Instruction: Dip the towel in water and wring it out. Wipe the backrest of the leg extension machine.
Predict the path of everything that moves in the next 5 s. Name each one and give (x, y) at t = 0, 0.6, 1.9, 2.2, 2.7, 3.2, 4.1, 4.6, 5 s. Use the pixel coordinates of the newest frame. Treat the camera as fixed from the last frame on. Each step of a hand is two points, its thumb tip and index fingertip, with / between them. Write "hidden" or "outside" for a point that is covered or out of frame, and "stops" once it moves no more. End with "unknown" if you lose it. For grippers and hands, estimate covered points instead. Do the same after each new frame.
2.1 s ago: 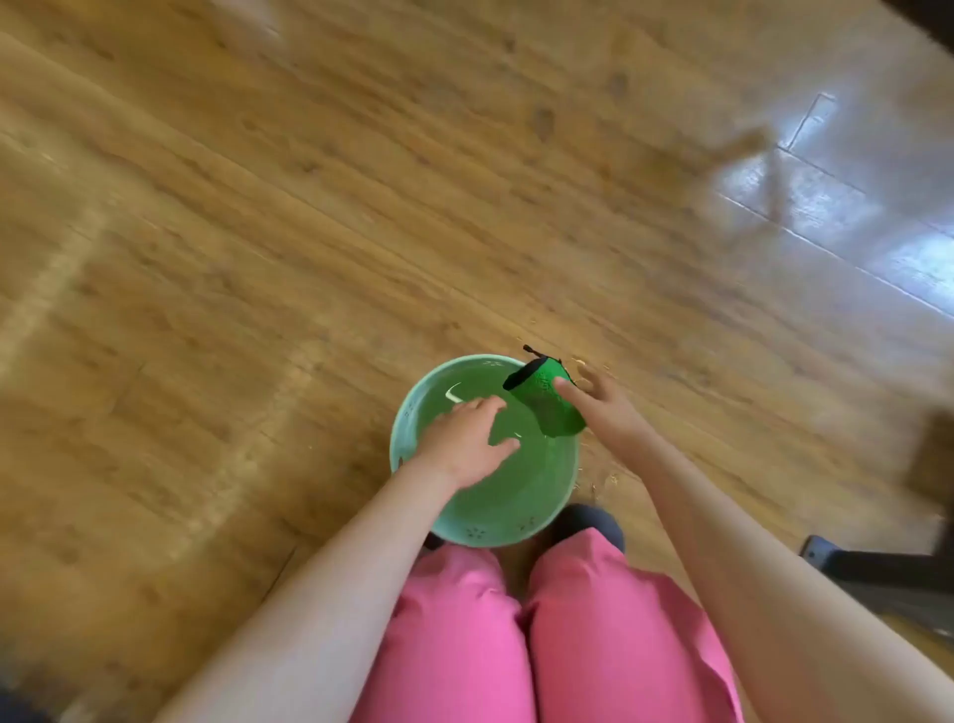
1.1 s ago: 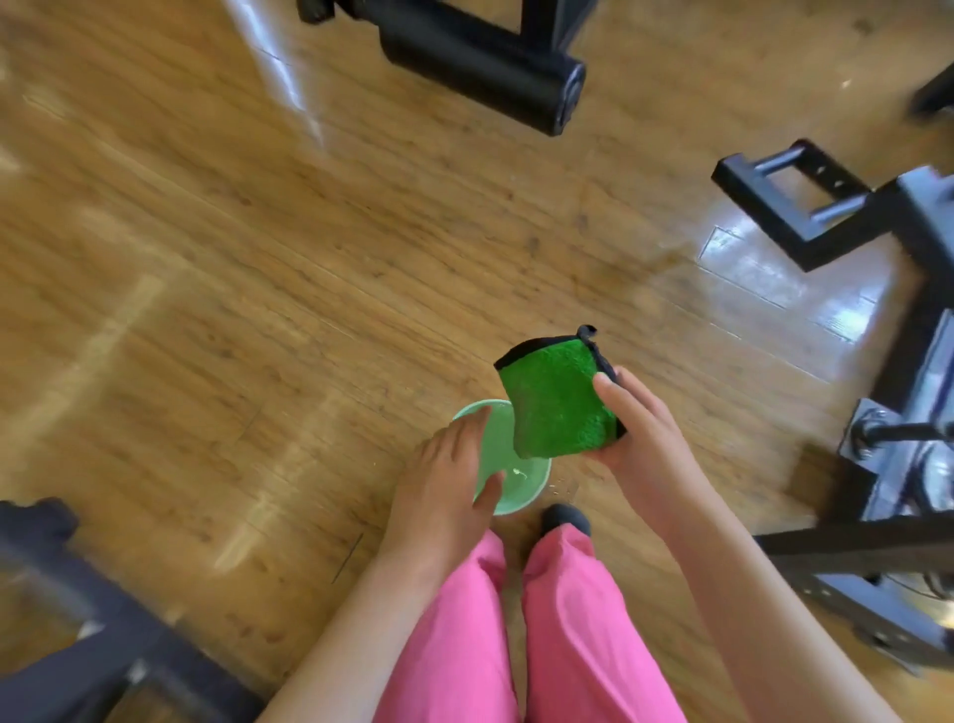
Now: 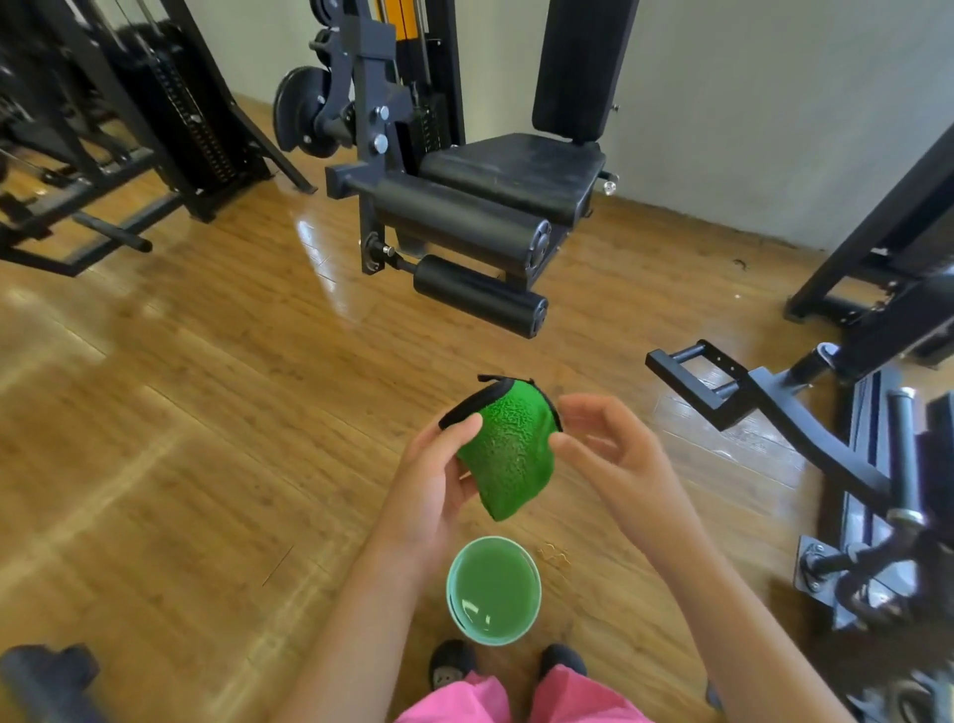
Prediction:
green towel with black trim: (510, 443) (514, 469) (493, 471) (486, 455) (510, 455) (535, 486) (529, 537) (539, 518) (784, 454)
left hand: (481, 420)/(501, 399) (494, 419)/(508, 409) (526, 511)/(491, 439) (515, 475)/(489, 435) (524, 474)/(497, 444) (515, 511)/(516, 485) (429, 511)/(425, 454) (545, 573)/(532, 507) (782, 479)/(771, 458)
right hand: (547, 437)/(551, 407) (497, 501)/(506, 452) (498, 487)/(500, 455) (505, 449)/(506, 415) (528, 419)/(489, 438) (554, 414)/(514, 455) (503, 524)/(533, 542) (511, 490)/(542, 509) (764, 450)/(751, 422)

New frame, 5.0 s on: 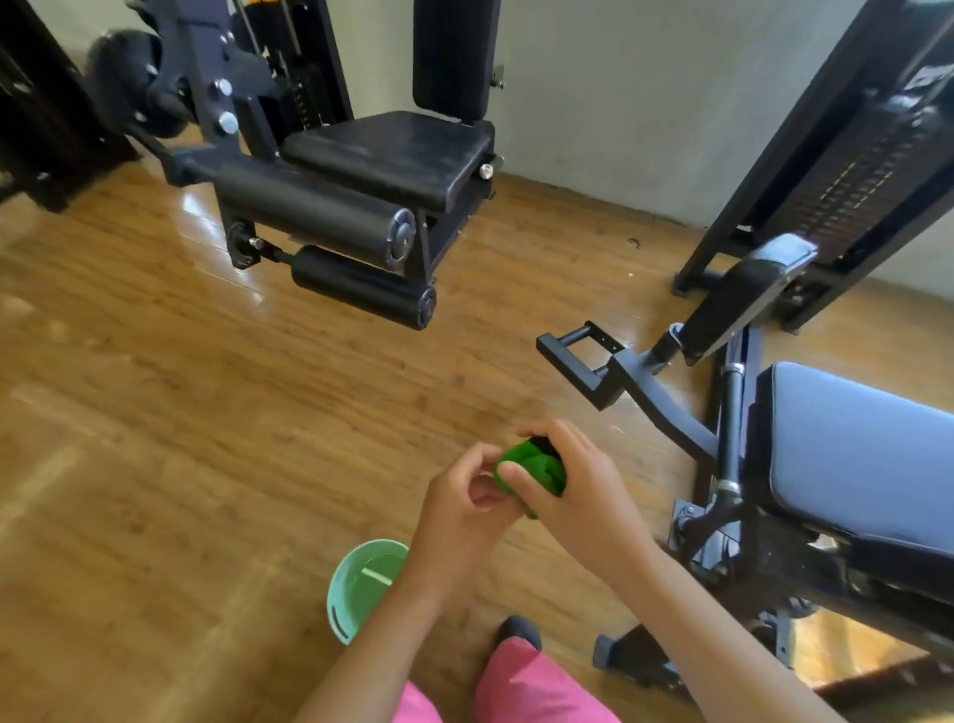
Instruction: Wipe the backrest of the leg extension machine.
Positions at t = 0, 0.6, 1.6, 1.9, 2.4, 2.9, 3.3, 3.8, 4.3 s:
green towel with black trim: (534, 468) (595, 406) (525, 151) (546, 121) (520, 96) (583, 51) (586, 4) outside outside
left hand: (536, 492)/(527, 472) (486, 401)/(477, 359) (451, 160)/(449, 134) (463, 106)/(459, 81) (454, 87)/(450, 64) (519, 69)/(517, 49) (532, 25)/(528, 3) outside outside
right hand: (499, 471)/(511, 435) (574, 375)/(594, 401) (512, 131)/(529, 155) (537, 101)/(546, 121) (513, 80)/(520, 100) (576, 39)/(583, 52) outside/(587, 6) outside outside

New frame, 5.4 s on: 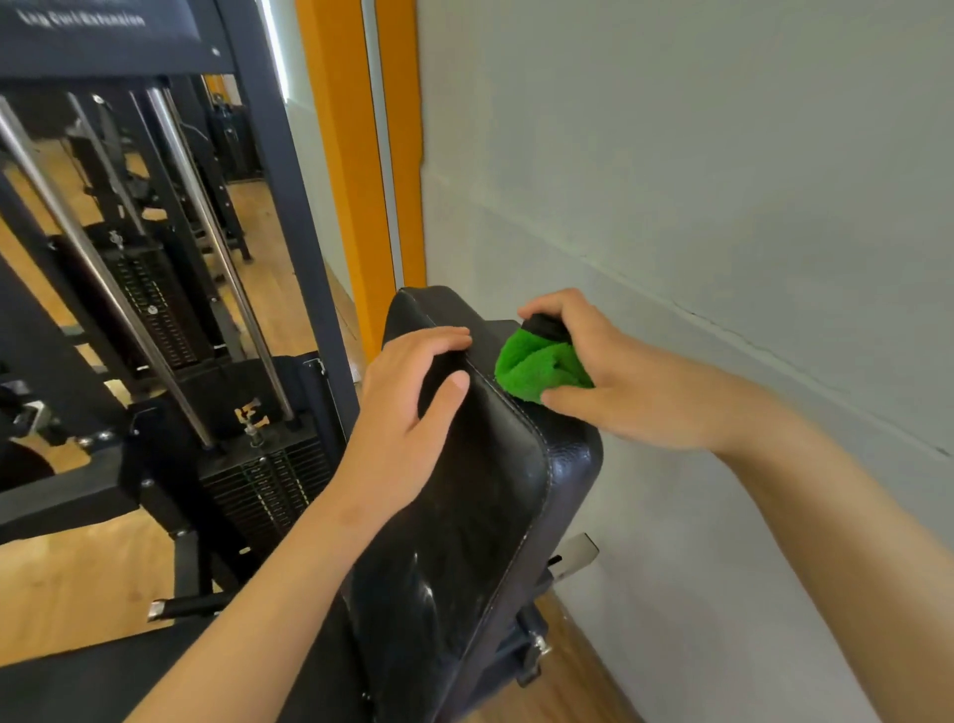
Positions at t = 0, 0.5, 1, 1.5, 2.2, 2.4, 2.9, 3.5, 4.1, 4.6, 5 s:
green towel with black trim: (538, 362) (551, 383) (480, 312) (539, 370) (435, 274) (435, 276) (507, 347) (586, 420) (584, 491) (549, 573) (558, 554)
left hand: (460, 370)/(473, 332) (446, 278)/(458, 284) (413, 271)/(443, 284) (420, 278)/(449, 287) (391, 260)/(413, 265) (389, 260)/(418, 269) (409, 273)/(425, 279) (541, 338)/(548, 374) (561, 359)/(558, 370) (548, 359)/(550, 372) (523, 350)/(544, 376)
right hand: (538, 396)/(509, 320) (542, 381)/(507, 339) (463, 310)/(459, 286) (521, 379)/(502, 338) (417, 280)/(410, 255) (418, 284)/(413, 259) (491, 355)/(479, 322) (564, 428)/(560, 385) (555, 485)/(587, 461) (523, 547)/(553, 553) (546, 526)/(567, 531)

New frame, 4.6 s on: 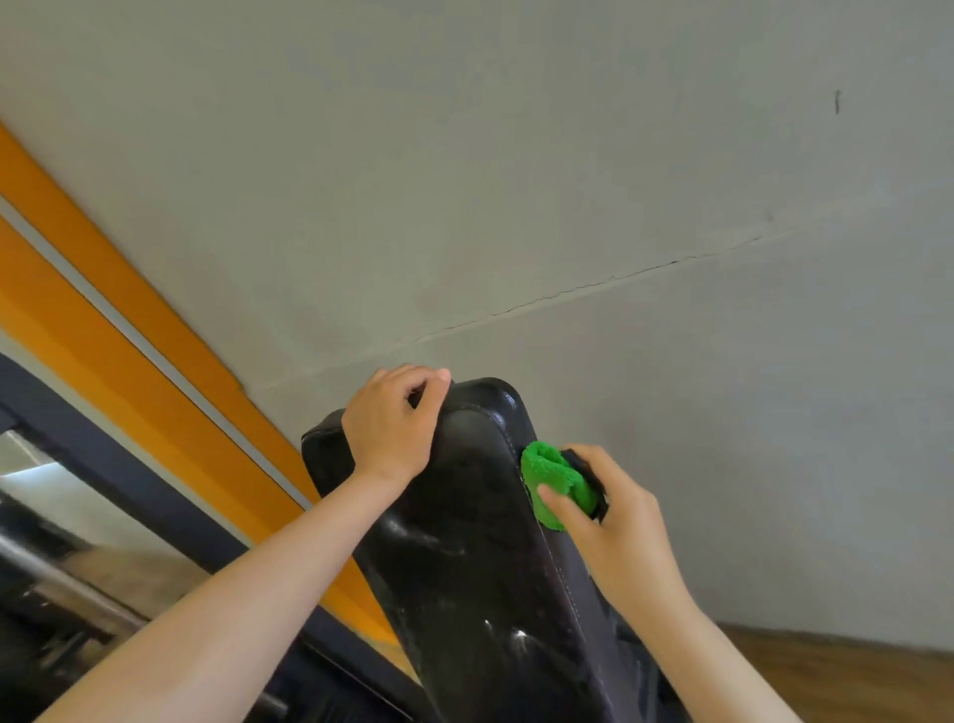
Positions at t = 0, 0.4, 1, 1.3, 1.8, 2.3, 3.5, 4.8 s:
green towel with black trim: (559, 482) (552, 465) (541, 451) (571, 523) (562, 418) (598, 535) (580, 505) (626, 645)
left hand: (437, 366)/(452, 387) (418, 373)/(449, 390) (496, 403)/(496, 389) (541, 394)/(522, 402) (518, 383)/(524, 399) (551, 402)/(533, 409) (535, 386)/(522, 405) (533, 381)/(518, 400)
right hand: (533, 490)/(546, 462) (532, 462)/(540, 440) (518, 441)/(527, 419) (552, 510)/(558, 494) (537, 403)/(551, 382) (578, 518)/(588, 509) (562, 491)/(580, 479) (604, 623)/(625, 610)

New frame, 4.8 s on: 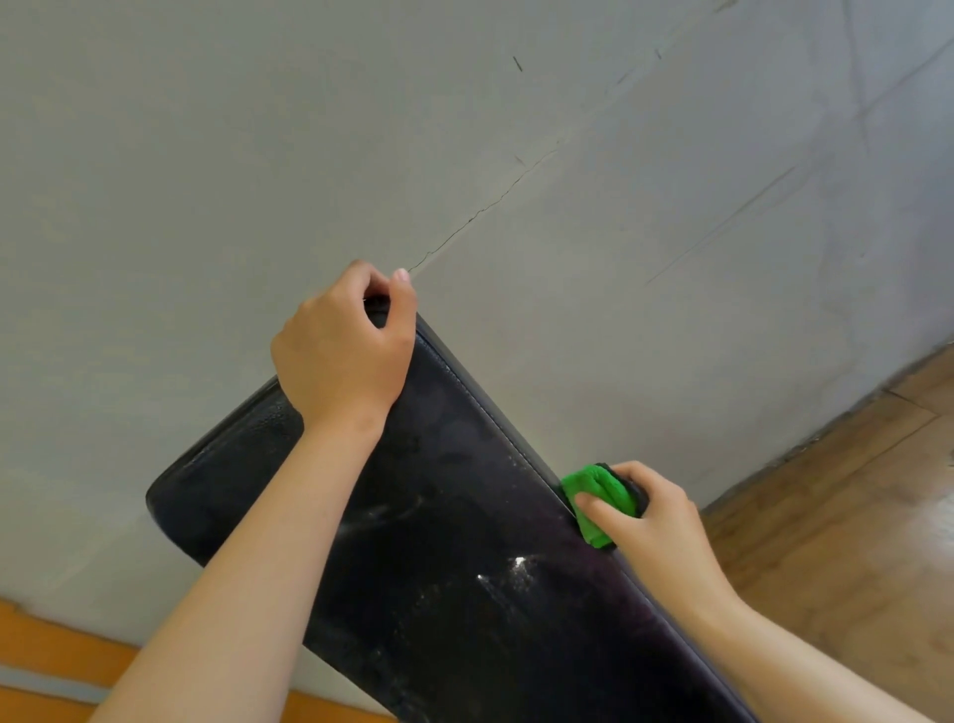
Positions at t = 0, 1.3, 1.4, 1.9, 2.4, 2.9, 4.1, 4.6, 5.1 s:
green towel with black trim: (601, 502) (656, 566) (652, 564) (584, 478) (588, 486) (654, 561) (637, 549) (696, 618) (648, 562)
left hand: (393, 266)/(389, 306) (392, 263)/(386, 302) (391, 264)/(385, 304) (398, 262)/(390, 306) (412, 258)/(392, 303) (433, 266)/(396, 303) (637, 499)/(567, 496) (611, 484)/(566, 493) (612, 484)/(577, 489)
right hand: (574, 496)/(584, 475) (630, 559)/(636, 545) (628, 558)/(636, 543) (563, 472)/(571, 459) (582, 472)/(578, 465) (640, 551)/(641, 540) (625, 541)/(625, 529) (684, 613)/(686, 599) (630, 557)/(628, 538)

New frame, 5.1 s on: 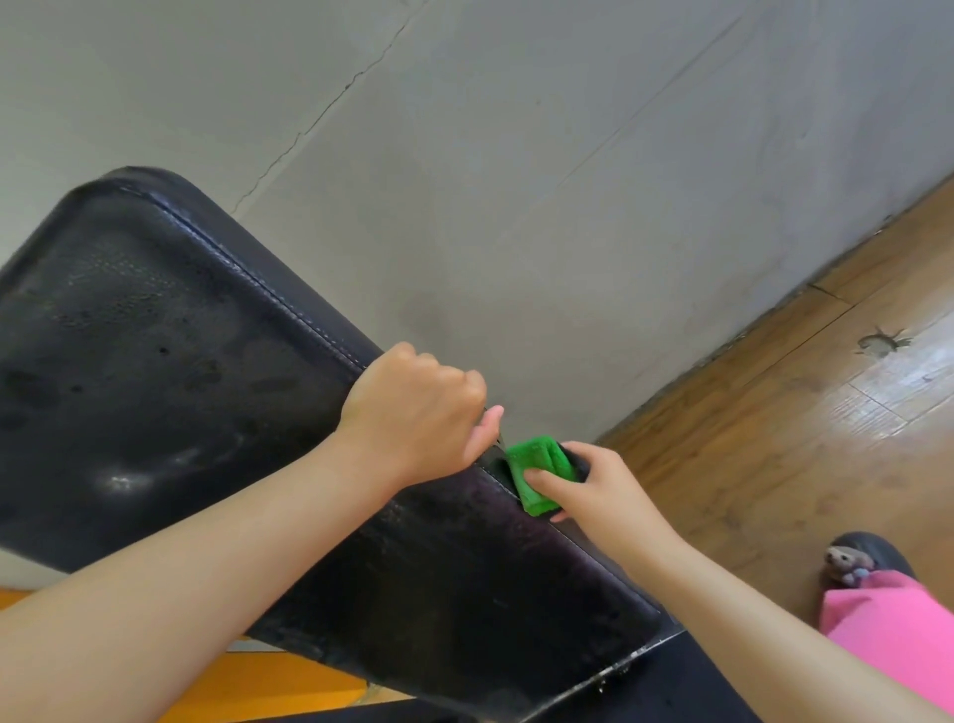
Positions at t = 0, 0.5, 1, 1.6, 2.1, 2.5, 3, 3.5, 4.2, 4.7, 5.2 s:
green towel with black trim: (544, 474) (593, 519) (620, 545) (529, 459) (638, 559) (599, 524) (661, 585) (664, 595) (573, 499) (636, 502) outside
left hand: (492, 398)/(449, 407) (488, 395)/(448, 402) (493, 394)/(448, 401) (493, 395)/(450, 400) (490, 388)/(446, 397) (490, 386)/(444, 396) (488, 391)/(447, 398) (493, 389)/(446, 398) (496, 390)/(455, 398) (523, 387)/(494, 385) outside/(492, 642)
right hand: (524, 471)/(527, 451) (575, 515)/(580, 496) (609, 545)/(610, 529) (515, 452)/(514, 434) (625, 560)/(629, 542) (590, 531)/(586, 515) (652, 587)/(656, 567) (658, 595)/(671, 583) (561, 499)/(556, 478) (616, 501)/(597, 465) outside

